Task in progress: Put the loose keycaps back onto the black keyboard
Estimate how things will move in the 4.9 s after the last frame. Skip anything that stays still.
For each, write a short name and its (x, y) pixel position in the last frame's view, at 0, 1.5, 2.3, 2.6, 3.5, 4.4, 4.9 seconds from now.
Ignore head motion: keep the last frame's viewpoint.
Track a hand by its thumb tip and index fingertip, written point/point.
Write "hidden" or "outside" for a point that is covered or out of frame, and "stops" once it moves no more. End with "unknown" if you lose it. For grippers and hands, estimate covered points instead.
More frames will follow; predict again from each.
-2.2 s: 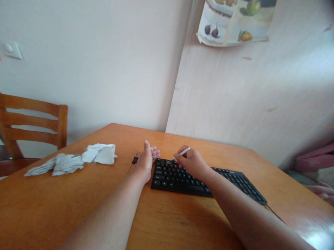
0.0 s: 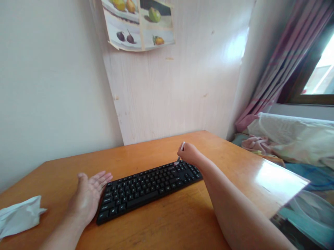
small white cleaning brush: (181, 152) (196, 142) (193, 147) (195, 146) (191, 143) (142, 170) (116, 178)
right hand: (181, 155)/(181, 157) (195, 144)/(194, 146) (191, 143)/(192, 149) (193, 145)/(194, 148) (189, 141)/(189, 145) (137, 171)/(142, 172) (112, 180)/(116, 180)

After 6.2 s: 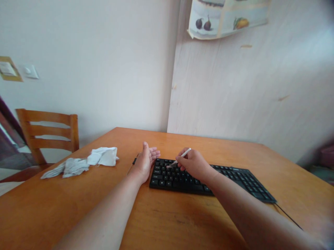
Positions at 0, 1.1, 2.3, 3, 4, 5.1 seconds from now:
small white cleaning brush: (179, 158) (206, 162) (223, 161) (237, 156) (227, 158) (230, 155)
right hand: (178, 159)/(179, 161) (204, 163)/(206, 165) (223, 162)/(223, 165) (235, 159)/(235, 160) (227, 158)/(228, 163) (228, 158)/(227, 159)

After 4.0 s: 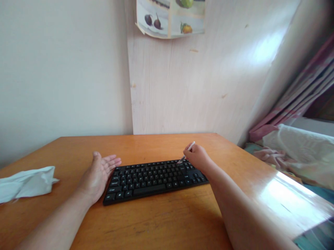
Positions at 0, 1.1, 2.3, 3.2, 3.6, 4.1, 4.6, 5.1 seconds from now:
small white cleaning brush: (187, 153) (188, 150) (194, 159) (194, 157) (198, 156) (196, 157) (196, 155) (198, 154)
left hand: (96, 154)/(117, 156) (97, 153)/(118, 156) (98, 154)/(118, 156) (98, 153)/(118, 156) (98, 153)/(118, 157) (99, 152)/(118, 157) (100, 153)/(118, 157) (129, 171)/(128, 156)
right hand: (187, 153)/(188, 157) (187, 152)/(186, 154) (192, 160)/(193, 164) (191, 158)/(191, 162) (195, 156)/(195, 159) (194, 159)/(194, 161) (194, 157)/(194, 159) (195, 155)/(195, 157)

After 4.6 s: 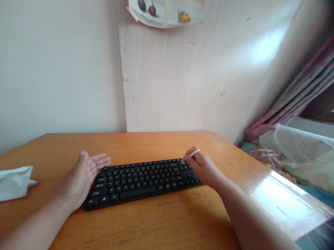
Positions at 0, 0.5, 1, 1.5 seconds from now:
left hand: (84, 152)/(107, 156) (117, 172)/(117, 156) (124, 197)/(124, 158) (125, 196)/(123, 159)

